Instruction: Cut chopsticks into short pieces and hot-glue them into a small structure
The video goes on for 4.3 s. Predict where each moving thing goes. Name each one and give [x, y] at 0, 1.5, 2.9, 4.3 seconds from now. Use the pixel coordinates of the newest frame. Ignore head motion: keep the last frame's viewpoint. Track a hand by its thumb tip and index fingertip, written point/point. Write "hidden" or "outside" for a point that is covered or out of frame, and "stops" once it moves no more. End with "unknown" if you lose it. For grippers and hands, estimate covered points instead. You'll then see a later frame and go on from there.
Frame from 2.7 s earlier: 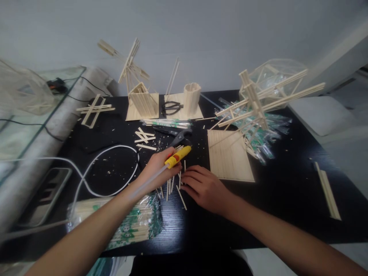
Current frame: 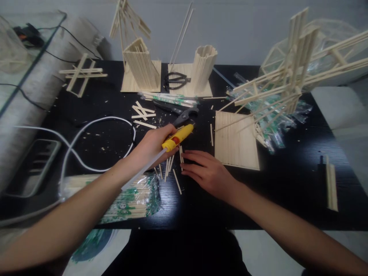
short chopstick piece: [182, 155] [184, 157] [212, 140] [212, 140]
short chopstick piece: [177, 182] [177, 182] [186, 180] [184, 180]

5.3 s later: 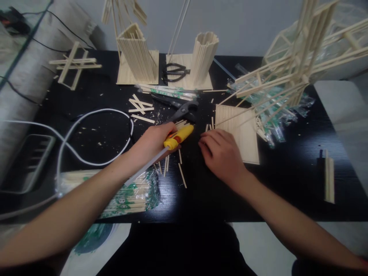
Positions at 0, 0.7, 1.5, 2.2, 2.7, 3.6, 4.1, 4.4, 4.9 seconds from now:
short chopstick piece: [182, 176] [182, 172] [185, 159] [183, 158] [183, 155] [182, 157] [182, 156] [182, 156] [184, 154]
right hand: [200, 144]/[196, 145] [187, 188]/[185, 189] [188, 176]/[185, 176] [183, 171]/[182, 170] [185, 171]/[180, 171] [188, 172]/[178, 172] [184, 172]/[179, 173] [185, 172]/[179, 172] [193, 162]/[185, 165]

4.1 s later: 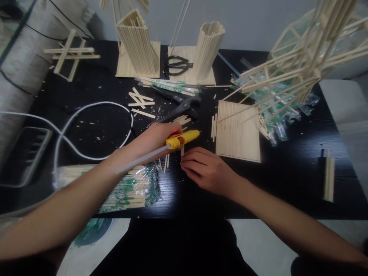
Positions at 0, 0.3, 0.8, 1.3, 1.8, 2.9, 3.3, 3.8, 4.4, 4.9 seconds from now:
yellow hot glue gun: [182, 140] [181, 139] [180, 139] [179, 139] [179, 140] [153, 125] [151, 128] [151, 132] [154, 134] [156, 135]
short chopstick piece: [182, 153] [182, 153] [185, 148] stops
left hand: [180, 147]/[178, 141] [179, 146]/[177, 140] [178, 147]/[176, 139] [179, 147]/[175, 141] [179, 147]/[176, 142] [159, 134]/[151, 128] [153, 136]/[148, 135] [152, 141]/[136, 145] [157, 144]/[137, 145] [161, 145]/[144, 146]
right hand: [185, 168]/[179, 170] [186, 169]/[180, 168] [195, 159]/[186, 161] [200, 153]/[197, 153] stops

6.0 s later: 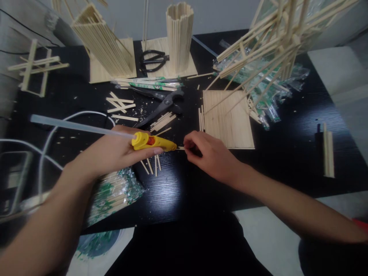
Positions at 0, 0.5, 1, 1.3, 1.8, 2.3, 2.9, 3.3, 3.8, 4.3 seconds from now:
yellow hot glue gun: [152, 142] [140, 140] [140, 126] [141, 119] [146, 123] [151, 116] stops
left hand: [160, 151]/[146, 152] [148, 151]/[136, 154] unknown

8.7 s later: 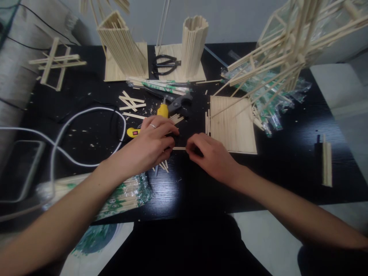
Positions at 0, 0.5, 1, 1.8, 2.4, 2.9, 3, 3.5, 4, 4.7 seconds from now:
yellow hot glue gun: [162, 116] [162, 116] [159, 124] [157, 120] [157, 137] [160, 139] [160, 139] [162, 140] [165, 140] [170, 141]
short chopstick piece: [179, 149] [179, 150] [182, 149] [183, 148] [185, 147] [188, 147] [188, 147] [189, 147] [191, 147] [192, 148]
short chopstick piece: [179, 147] [179, 148] [182, 147] [183, 147] [186, 145] [188, 146] [189, 145] [190, 146] [191, 146] [193, 147]
left hand: [172, 146]/[173, 151] [172, 146]/[171, 151] [151, 135]/[158, 124] [151, 132]/[150, 118] [157, 145]/[149, 144] [164, 148]/[155, 144] [164, 148]/[155, 144] [166, 150]/[154, 148] [169, 149]/[157, 148] [174, 151]/[162, 149]
right hand: [192, 149]/[190, 152] [191, 150]/[189, 153] [195, 150]/[191, 147] [198, 148]/[192, 147] [198, 148]/[192, 144] stops

